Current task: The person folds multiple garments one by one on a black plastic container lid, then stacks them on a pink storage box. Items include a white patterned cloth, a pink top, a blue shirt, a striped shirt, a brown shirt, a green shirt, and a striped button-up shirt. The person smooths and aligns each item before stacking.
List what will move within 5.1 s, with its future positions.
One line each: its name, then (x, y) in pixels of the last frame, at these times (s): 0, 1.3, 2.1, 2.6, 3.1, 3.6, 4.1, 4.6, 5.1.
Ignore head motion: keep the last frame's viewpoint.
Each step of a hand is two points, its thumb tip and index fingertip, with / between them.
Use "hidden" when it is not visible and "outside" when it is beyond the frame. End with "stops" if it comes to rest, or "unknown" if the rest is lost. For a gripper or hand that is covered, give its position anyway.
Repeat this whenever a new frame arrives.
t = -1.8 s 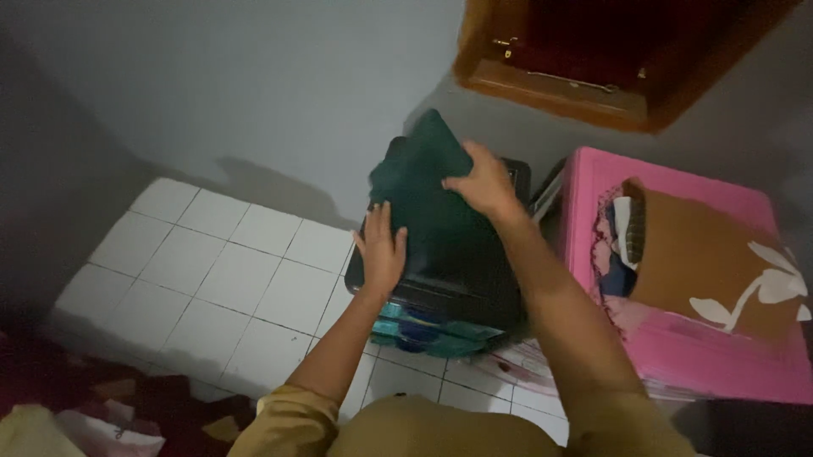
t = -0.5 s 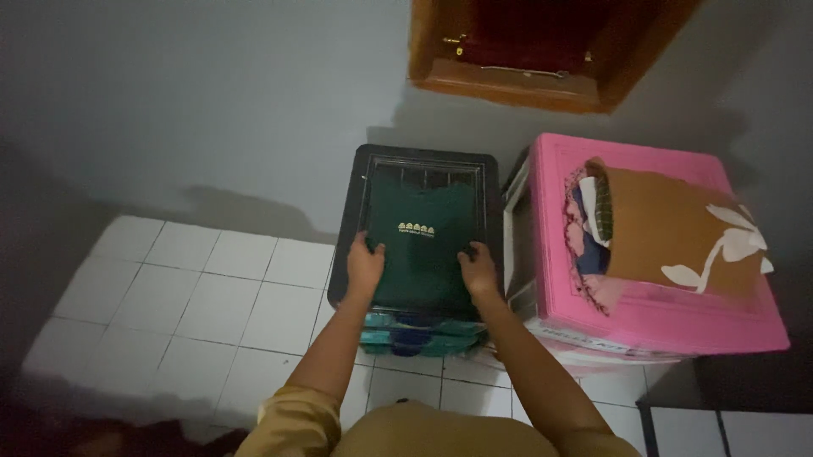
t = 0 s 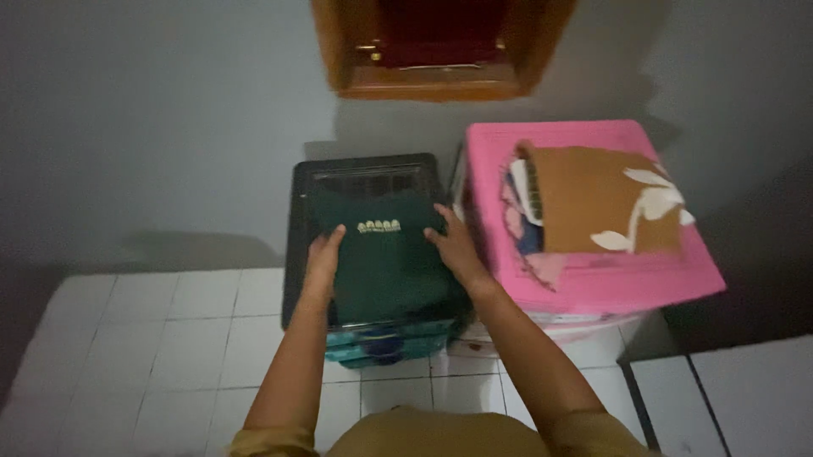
dark green shirt with logo: (384, 254) (564, 176) (570, 167) stops
left hand: (343, 228)/(344, 231) (567, 171)/(557, 146) (431, 319)/(410, 290) outside outside outside outside outside outside
right hand: (424, 230)/(432, 205) (575, 174)/(580, 150) (428, 315)/(412, 286) outside outside outside outside outside (325, 424)/(305, 397)

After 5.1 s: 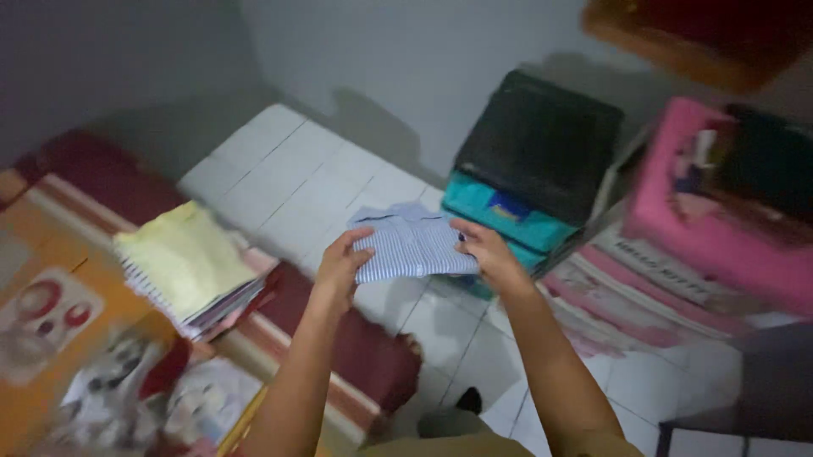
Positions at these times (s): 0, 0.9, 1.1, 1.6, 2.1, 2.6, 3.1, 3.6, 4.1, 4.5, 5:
blue striped button-up shirt: (412, 246) (552, 154) (562, 149) (568, 149) (561, 167) (567, 151) (563, 140) (554, 132) (574, 94) (556, 150) (552, 157)
left hand: (370, 252)/(373, 232) (506, 183)/(506, 168) (536, 178)/(535, 161) (542, 128)/(542, 125) (535, 122)/(538, 120) (543, 109)/(546, 87) (551, 146)/(541, 120) (547, 200)/(561, 168) (559, 118)/(554, 119) (523, 159)/(514, 156) (523, 163)/(520, 155)
right hand: (459, 249)/(451, 225) (583, 205)/(581, 191) (579, 194)/(583, 178) (589, 163)/(590, 160) (586, 122)/(586, 121) (593, 118)/(599, 101) (565, 148)/(581, 131) (568, 170)/(577, 158) (631, 151)/(603, 161) (586, 190)/(593, 188) (574, 190)/(573, 182)

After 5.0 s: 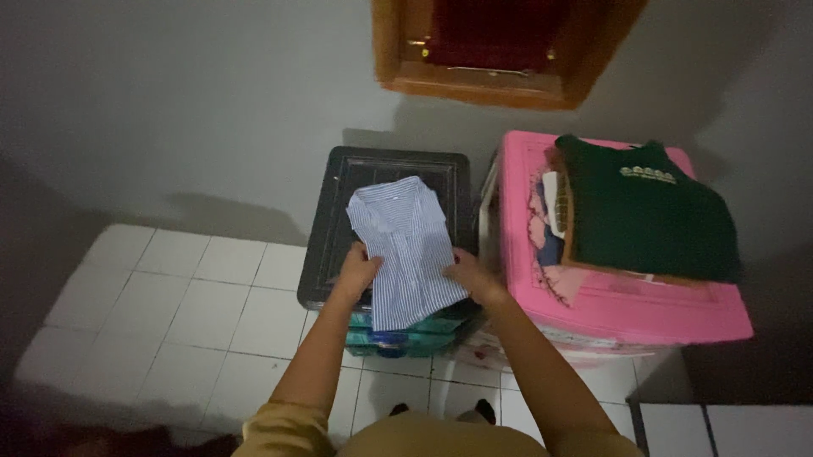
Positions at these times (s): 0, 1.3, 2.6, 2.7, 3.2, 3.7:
blue striped button-up shirt: (404, 251) (598, 197) (558, 236) hidden hidden hidden
left hand: (378, 260)/(375, 248) (564, 219)/(571, 183) (319, 381)/(291, 358) (278, 427)/(244, 408) outside outside
right hand: (442, 269)/(440, 253) (576, 218)/(593, 187) (319, 379)/(299, 350) (280, 424)/(254, 400) outside outside

